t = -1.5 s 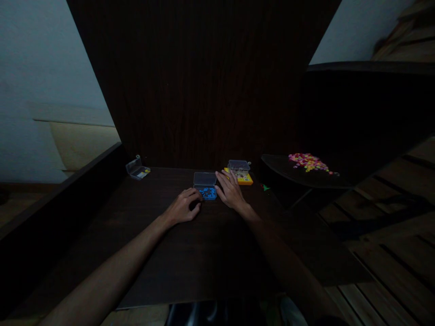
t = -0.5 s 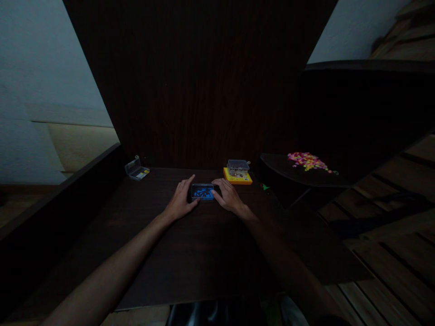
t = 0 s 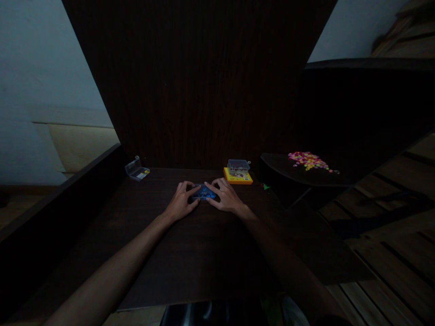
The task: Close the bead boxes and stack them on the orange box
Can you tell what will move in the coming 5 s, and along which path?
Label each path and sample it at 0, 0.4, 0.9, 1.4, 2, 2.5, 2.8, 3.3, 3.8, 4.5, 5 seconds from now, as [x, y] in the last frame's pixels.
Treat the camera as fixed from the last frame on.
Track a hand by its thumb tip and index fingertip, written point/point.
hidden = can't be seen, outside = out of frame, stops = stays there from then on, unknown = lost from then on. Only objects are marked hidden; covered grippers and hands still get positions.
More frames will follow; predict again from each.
clear box of blue beads: [204, 192] [205, 193] [204, 194] [204, 194] [204, 195] [206, 193] [203, 192] [203, 190] [203, 186] [240, 167] [238, 163]
left hand: [198, 199]/[202, 186] [199, 200]/[203, 189] [200, 200]/[205, 191] [199, 200]/[206, 191] [199, 199]/[205, 191] [200, 200]/[203, 190] [198, 199]/[198, 180] [200, 197]/[195, 182] [201, 193]/[195, 178] [198, 197]/[198, 183] [197, 199]/[200, 188]
right hand: [207, 199]/[204, 183] [205, 202]/[202, 183] [204, 200]/[199, 186] [204, 200]/[199, 187] [204, 200]/[198, 187] [205, 202]/[202, 182] [206, 202]/[205, 181] [206, 198]/[204, 183] [207, 194]/[203, 188] [244, 176]/[240, 167] [242, 171]/[239, 163]

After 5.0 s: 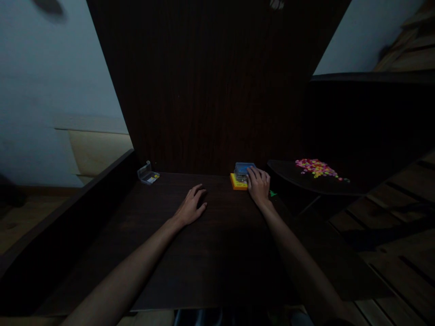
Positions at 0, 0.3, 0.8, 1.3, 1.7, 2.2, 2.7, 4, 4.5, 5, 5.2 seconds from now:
small clear box with yellow beads and white label: [149, 177] [149, 177] [149, 177] [149, 177] [149, 177] [147, 173] [151, 174] [214, 204] [219, 205] stops
left hand: [205, 203]/[208, 192] [206, 204]/[208, 194] [206, 204]/[208, 194] [200, 199]/[202, 191] [177, 187]/[174, 180] [167, 185]/[157, 176] [168, 185]/[160, 179] [210, 211]/[216, 209] [213, 213]/[219, 212] [214, 214]/[215, 189] [214, 214]/[219, 195]
right hand: [249, 177]/[246, 169] [248, 175]/[246, 168] [248, 176]/[247, 166] [241, 192]/[240, 195] [242, 194]/[240, 195] [242, 193]/[247, 184] [241, 195]/[246, 184] [223, 211]/[224, 188] [220, 215]/[221, 190] [220, 215]/[218, 197] [220, 214]/[217, 199]

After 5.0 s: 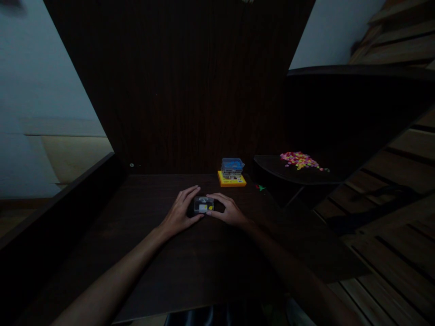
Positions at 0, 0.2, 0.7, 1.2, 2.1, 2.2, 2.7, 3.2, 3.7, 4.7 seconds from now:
small clear box with yellow beads and white label: [204, 206] [203, 206] [204, 204] [204, 206] [201, 205] [201, 204] [202, 202] [205, 200] [218, 188] [233, 160]
left hand: [202, 214]/[201, 188] [202, 213]/[205, 194] [202, 212]/[206, 198] [201, 213]/[207, 200] [200, 211]/[205, 198] [200, 211]/[205, 198] [201, 210]/[205, 197] [202, 211]/[200, 189] [198, 204]/[192, 184] [198, 206]/[201, 195]
right hand: [207, 213]/[205, 196] [207, 212]/[204, 198] [209, 211]/[205, 199] [208, 213]/[201, 201] [206, 212]/[201, 204] [206, 212]/[200, 205] [209, 209]/[200, 203] [214, 207]/[203, 199] [225, 197]/[216, 187] [237, 164]/[234, 160]

